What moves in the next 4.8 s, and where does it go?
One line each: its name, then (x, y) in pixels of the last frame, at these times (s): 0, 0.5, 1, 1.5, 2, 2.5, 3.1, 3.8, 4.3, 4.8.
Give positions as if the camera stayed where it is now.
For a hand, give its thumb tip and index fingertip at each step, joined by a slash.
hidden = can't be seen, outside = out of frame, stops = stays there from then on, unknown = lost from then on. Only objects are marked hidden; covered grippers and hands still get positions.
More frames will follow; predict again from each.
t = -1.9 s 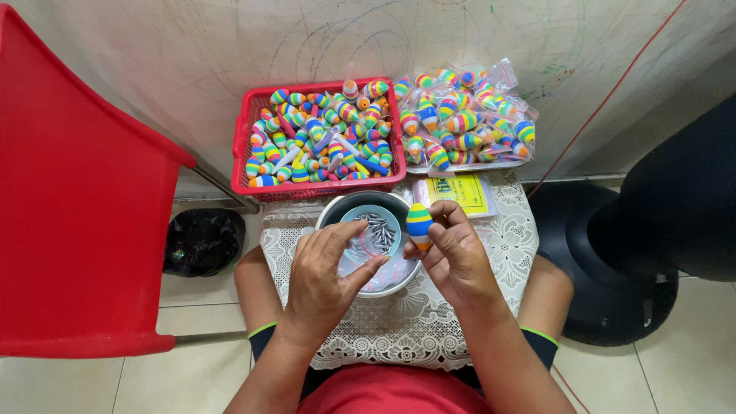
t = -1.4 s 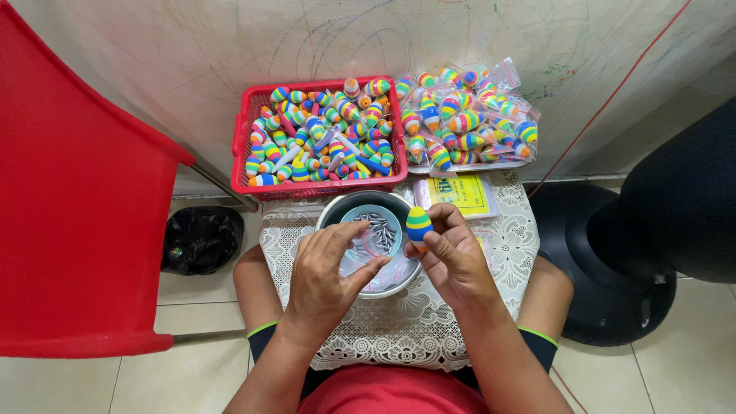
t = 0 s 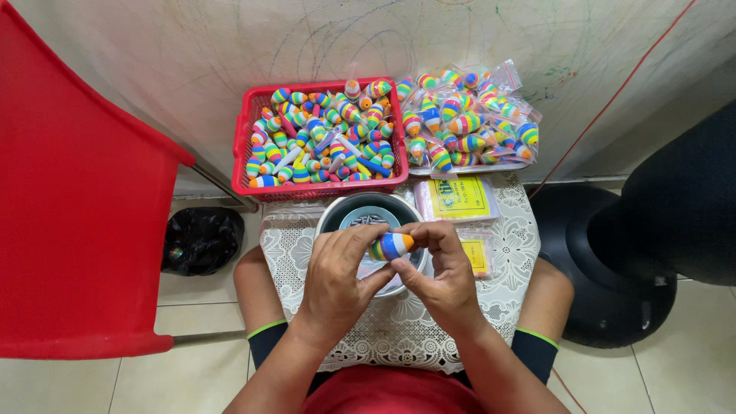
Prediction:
striped egg-shaped float with a wide blue band: (392, 245) (393, 256) (381, 253) (369, 258) (363, 254) (372, 255) (397, 275) (389, 267) (380, 261) (388, 262)
small clear zip bag: (375, 256) (383, 265) (383, 253) (378, 256) (377, 259) (384, 261) (395, 268) (390, 260) stops
left hand: (403, 263)/(389, 226) (402, 266)/(401, 237) (405, 277)/(342, 207) (394, 273)/(382, 236) (395, 267)/(382, 237) (397, 273)/(386, 244) (401, 261)/(401, 258) (392, 255)/(396, 252) (397, 258)/(399, 249) (388, 251)/(393, 253)
right hand: (393, 261)/(412, 234) (385, 266)/(405, 252) (407, 260)/(407, 261) (400, 266)/(397, 267) (409, 269)/(414, 252) (402, 255)/(407, 258) (410, 254)/(410, 252) (398, 256)/(399, 258) (403, 253)/(401, 255) (406, 254)/(404, 253)

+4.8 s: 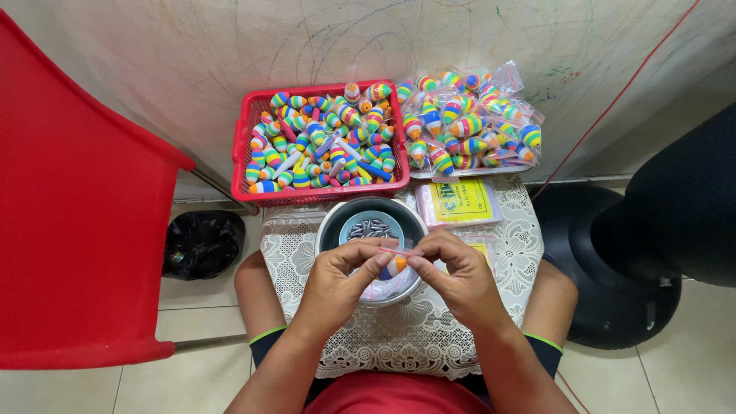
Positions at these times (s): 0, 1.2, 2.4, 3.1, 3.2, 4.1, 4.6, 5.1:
striped egg-shaped float with a wide blue band: (390, 267) (379, 274) (377, 270) (372, 280) (373, 275) (369, 279) stops
small clear zip bag: (393, 262) (388, 273) (385, 271) (380, 279) (381, 275) (379, 279) (376, 287) (377, 285)
left hand: (390, 256)/(395, 258) (401, 267)/(399, 269) (373, 258)/(375, 260) (395, 276)/(389, 279) (389, 274)/(384, 276) (383, 277)/(379, 277) (391, 284)/(389, 283) (391, 285)/(388, 282)
right hand: (408, 258)/(406, 258) (404, 270)/(404, 271) (405, 273)/(409, 276) (400, 281)/(402, 282) (399, 281)/(408, 284) (403, 285)/(408, 288) (394, 290)/(390, 286) (391, 293)/(387, 282)

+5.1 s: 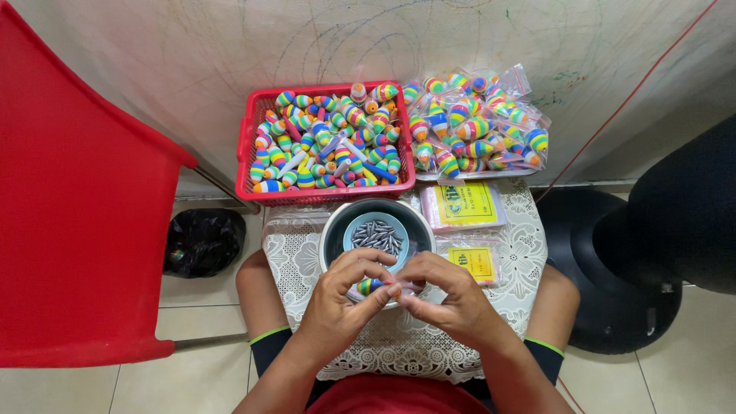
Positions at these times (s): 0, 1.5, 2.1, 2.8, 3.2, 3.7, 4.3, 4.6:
striped egg-shaped float with a wide blue band: (375, 286) (500, 172) (509, 85) (490, 89) (479, 91) stops
small clear zip bag: (382, 289) (506, 173) (516, 82) (495, 89) (485, 90) stops
left hand: (396, 289)/(393, 286) (385, 269)/(379, 243) (375, 255)/(369, 232) (370, 248)/(364, 226) stops
right hand: (396, 297)/(392, 286) (523, 178)/(523, 167) (520, 82)/(526, 91) (470, 106)/(481, 100) (548, 54)/(538, 59) (509, 94)/(514, 87) (510, 78)/(498, 85) (489, 87)/(508, 66)

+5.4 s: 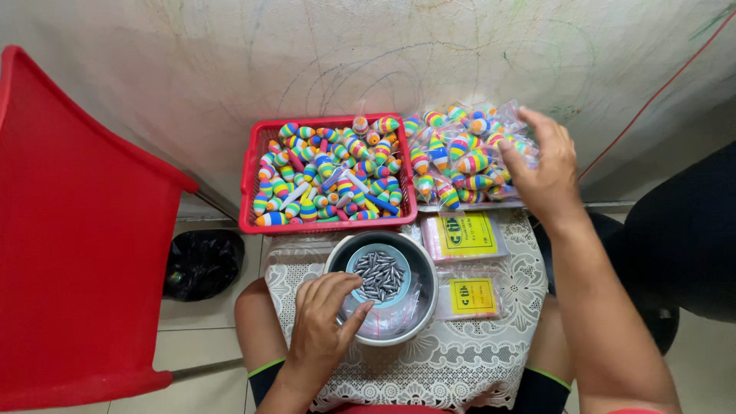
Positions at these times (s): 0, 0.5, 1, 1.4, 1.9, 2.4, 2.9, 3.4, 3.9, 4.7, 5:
left hand: (369, 304)/(363, 284) (379, 345)/(360, 315) (391, 350)/(365, 321) (387, 348)/(362, 317) (367, 329)/(354, 306) (365, 316)/(359, 302) (389, 333)/(376, 309) (381, 337)/(367, 296) stops
right hand: (503, 143)/(518, 111) (409, 303)/(410, 278) (391, 341)/(396, 301) (396, 348)/(402, 301) (400, 351)/(404, 304) (398, 353)/(402, 308) (419, 299)/(430, 265) (403, 182)/(401, 174) (363, 165)/(366, 167) (362, 169)/(364, 149) (379, 163)/(381, 143)

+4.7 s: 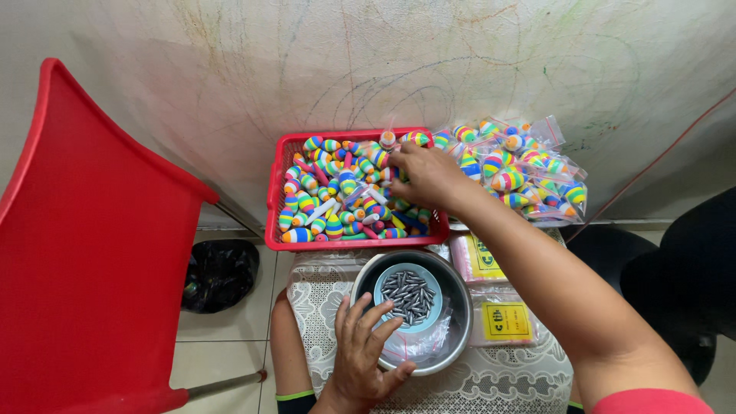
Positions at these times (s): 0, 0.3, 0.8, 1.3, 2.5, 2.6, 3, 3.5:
rainbow-striped float with an orange tip: hidden (409, 166) (407, 275) (417, 278) stops
left hand: (414, 365)/(399, 320) (413, 362)/(399, 318) (405, 356)/(389, 323) (435, 393)/(408, 365) (435, 383)/(409, 353) stops
right hand: (389, 185)/(391, 164) (412, 181)/(413, 160) (408, 282)/(414, 270) (449, 358)/(457, 344) (424, 358)/(439, 359) (419, 355)/(445, 357) (427, 356)/(425, 345) (442, 354)/(433, 346)

